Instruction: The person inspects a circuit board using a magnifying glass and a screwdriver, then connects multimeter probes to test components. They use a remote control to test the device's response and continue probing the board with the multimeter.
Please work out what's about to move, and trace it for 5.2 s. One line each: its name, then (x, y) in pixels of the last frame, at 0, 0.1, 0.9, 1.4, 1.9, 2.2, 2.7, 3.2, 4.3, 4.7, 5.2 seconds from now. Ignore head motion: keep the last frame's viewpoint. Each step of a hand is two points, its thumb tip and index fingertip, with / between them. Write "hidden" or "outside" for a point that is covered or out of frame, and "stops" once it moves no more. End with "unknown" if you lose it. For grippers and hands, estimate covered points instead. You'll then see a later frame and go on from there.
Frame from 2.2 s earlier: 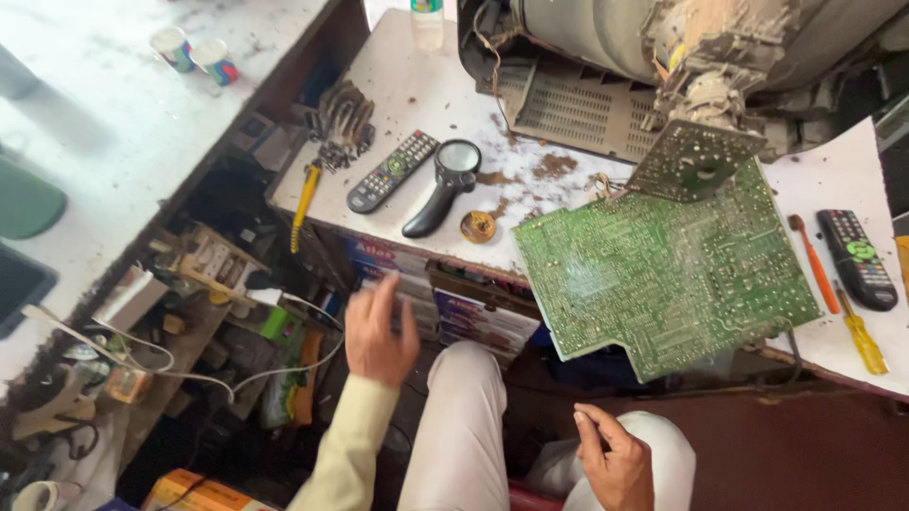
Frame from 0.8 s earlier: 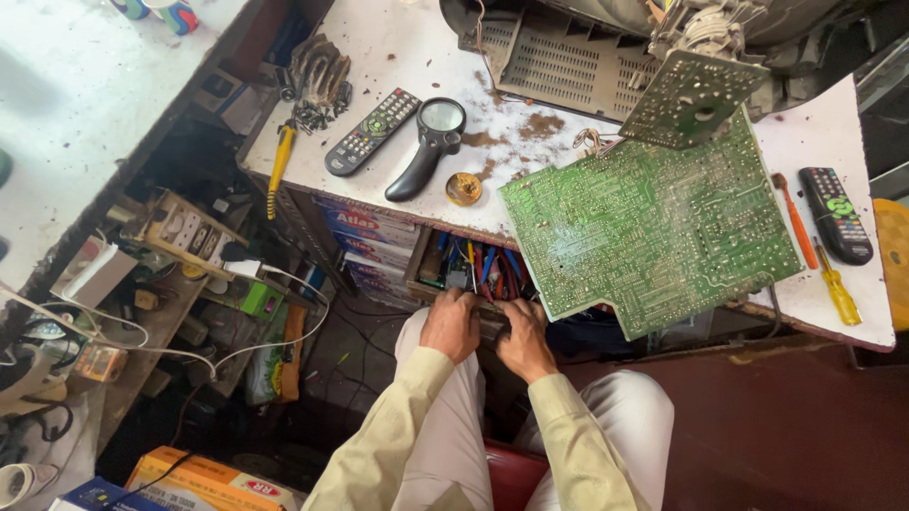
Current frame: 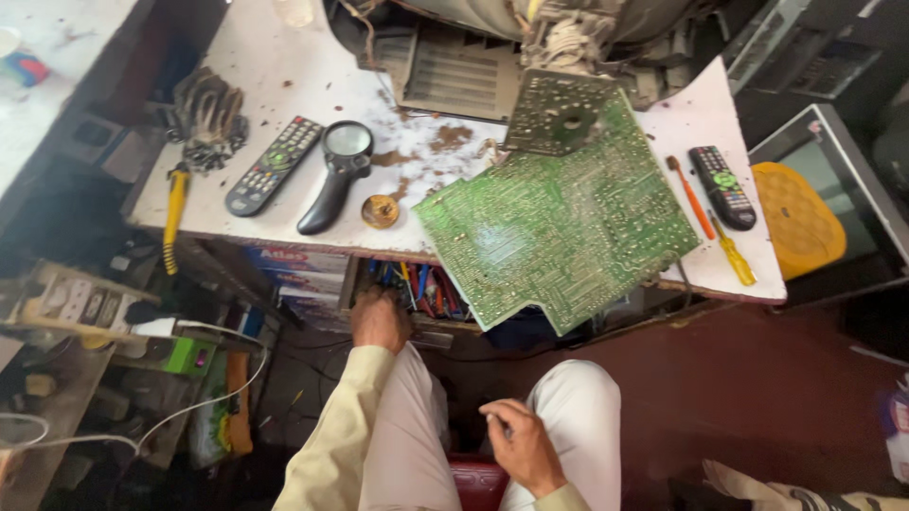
black magnifying glass: (339, 170) (339, 170) (339, 170) (339, 170) (339, 170) (344, 166) (388, 283) (510, 317) (506, 329) stops
yellow screwdriver: (733, 254) (733, 254) (602, 370) (527, 423) (622, 407) (618, 388) (639, 377) (582, 318) (526, 306) stops
left hand: (400, 305)/(397, 298) (400, 304)/(396, 299) (487, 384)/(490, 361) (486, 394)/(483, 403) (342, 255)/(350, 275) (361, 205)/(330, 185) (434, 343)/(414, 303) (514, 358)/(508, 336) (518, 366)/(510, 345) stops
right hand: (493, 416)/(487, 408) (522, 396)/(520, 389) (620, 390)/(614, 378) (552, 433)/(542, 408) (616, 406)/(607, 398) (617, 384)/(594, 366) (616, 360)/(605, 346) (549, 294)/(555, 286) (494, 279)/(502, 264) stops

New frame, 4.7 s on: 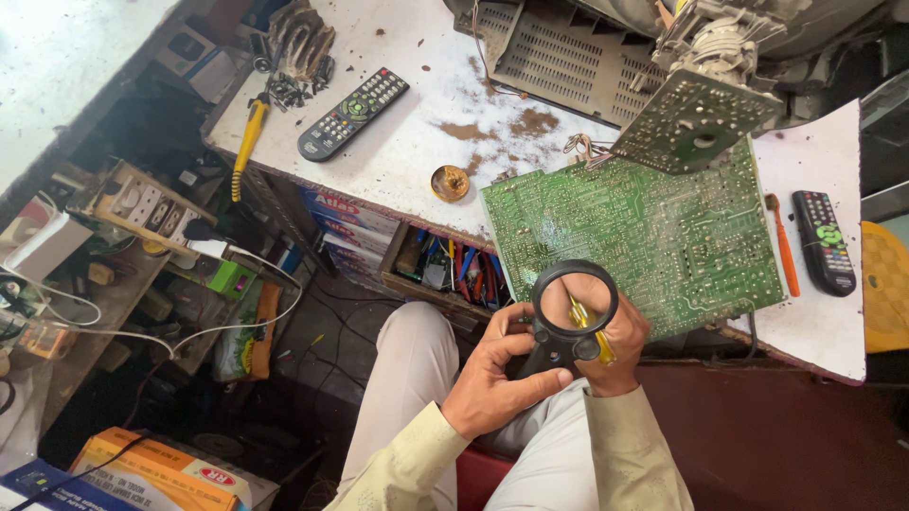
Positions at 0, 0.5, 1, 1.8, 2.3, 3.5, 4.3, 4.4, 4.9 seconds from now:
black magnifying glass: (558, 343) (557, 342) (558, 340) (556, 338) (558, 336) (581, 333) stops
yellow screwdriver: (591, 328) (593, 328) (601, 330) (591, 317) (593, 321) (622, 317) (619, 310) (618, 309) (631, 325)
left hand: (563, 386)/(556, 358) (563, 385)/(557, 356) (564, 384)/(559, 357) (565, 380)/(560, 354) (566, 380)/(562, 350) (587, 377)/(583, 347) (588, 376)/(586, 346) (589, 378)/(584, 347) (590, 379)/(581, 354)
right hand: (554, 291)/(571, 276) (555, 293)/(574, 277) (562, 281)/(568, 270) (562, 293)/(575, 271) (557, 286)/(571, 268) (584, 269)/(593, 257) (585, 287)/(606, 263) (584, 286)/(605, 261) (599, 279)/(607, 264)

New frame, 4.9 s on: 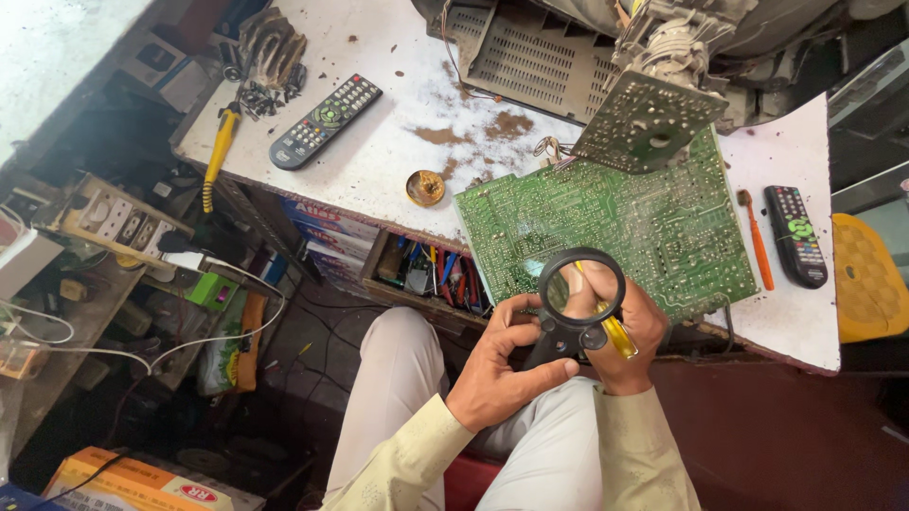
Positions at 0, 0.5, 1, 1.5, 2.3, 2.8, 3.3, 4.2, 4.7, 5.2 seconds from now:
right hand: (576, 277)/(583, 262) (566, 273)/(574, 264) (565, 277)/(575, 266) (565, 289)/(583, 267) (563, 273)/(566, 262) (564, 284)/(576, 269) (562, 273)/(567, 263) (558, 283)/(573, 265) stops

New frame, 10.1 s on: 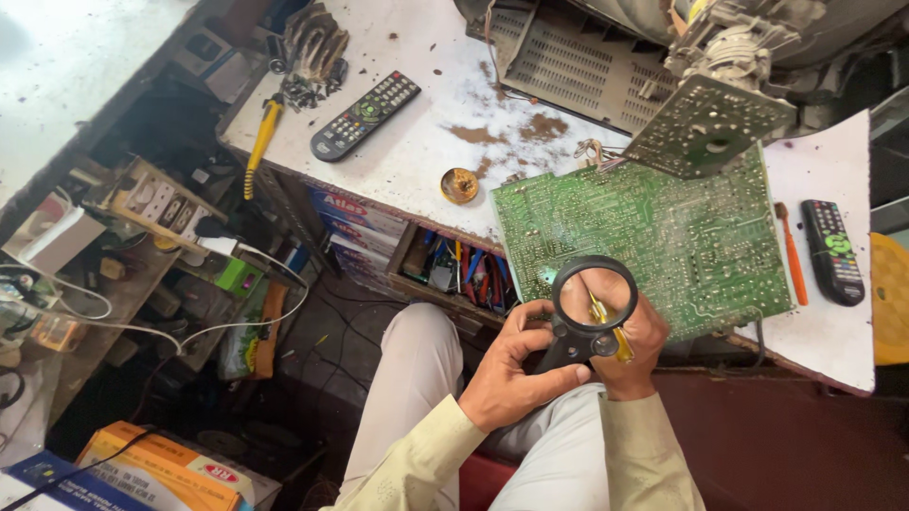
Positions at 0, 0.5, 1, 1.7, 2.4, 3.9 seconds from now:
black magnifying glass: (575, 339) (573, 338) (570, 335) (576, 332) (428, 352) (445, 282)
yellow screwdriver: (611, 326) (614, 332) (611, 324) (610, 324) (523, 436) hidden
small round flux tin: (459, 185) (459, 185) (459, 185) (459, 185) (459, 185) (392, 145)
left hand: (580, 384)/(576, 354) (578, 381)/(574, 354) (578, 378)/(574, 348) (583, 378)/(580, 346) (432, 388)/(425, 393) (446, 185)/(421, 165)
right hand: (573, 284)/(587, 271) (575, 285)/(584, 273) (578, 285)/(588, 270) (571, 287)/(585, 273) (495, 424)/(498, 414) (704, 343)/(686, 341)

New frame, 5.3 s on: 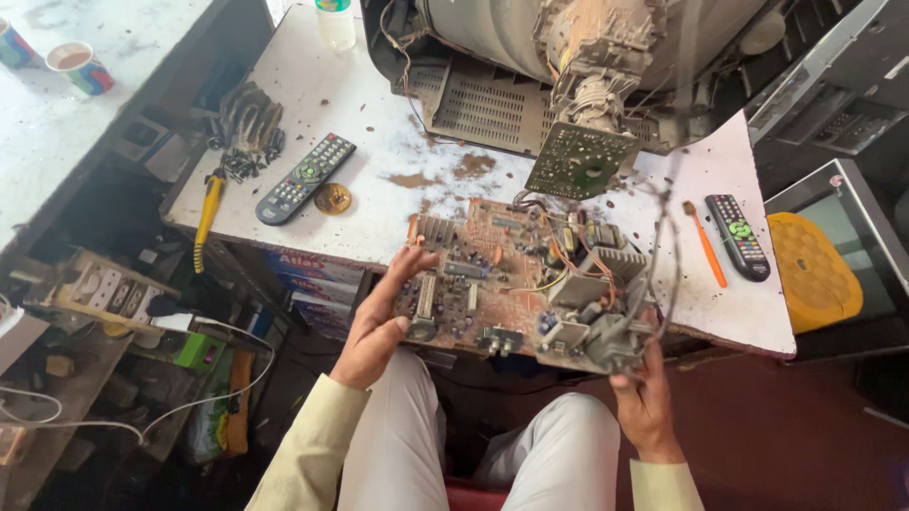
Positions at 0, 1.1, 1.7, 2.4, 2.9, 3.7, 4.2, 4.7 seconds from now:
large circuit board: (525, 284) (526, 255) (531, 252) (527, 248) (528, 236) stops
left hand: (411, 321)/(422, 250) (423, 200)/(433, 180) (432, 178)/(432, 179) (414, 206)/(427, 188) (419, 197)/(428, 187) (414, 187)/(421, 181) (415, 185)/(423, 179) (422, 184)/(425, 178)
right hand: (622, 375)/(648, 313) (732, 344)/(744, 337) (643, 361)/(646, 358) (548, 304)/(575, 281) (537, 299)/(566, 276) stops

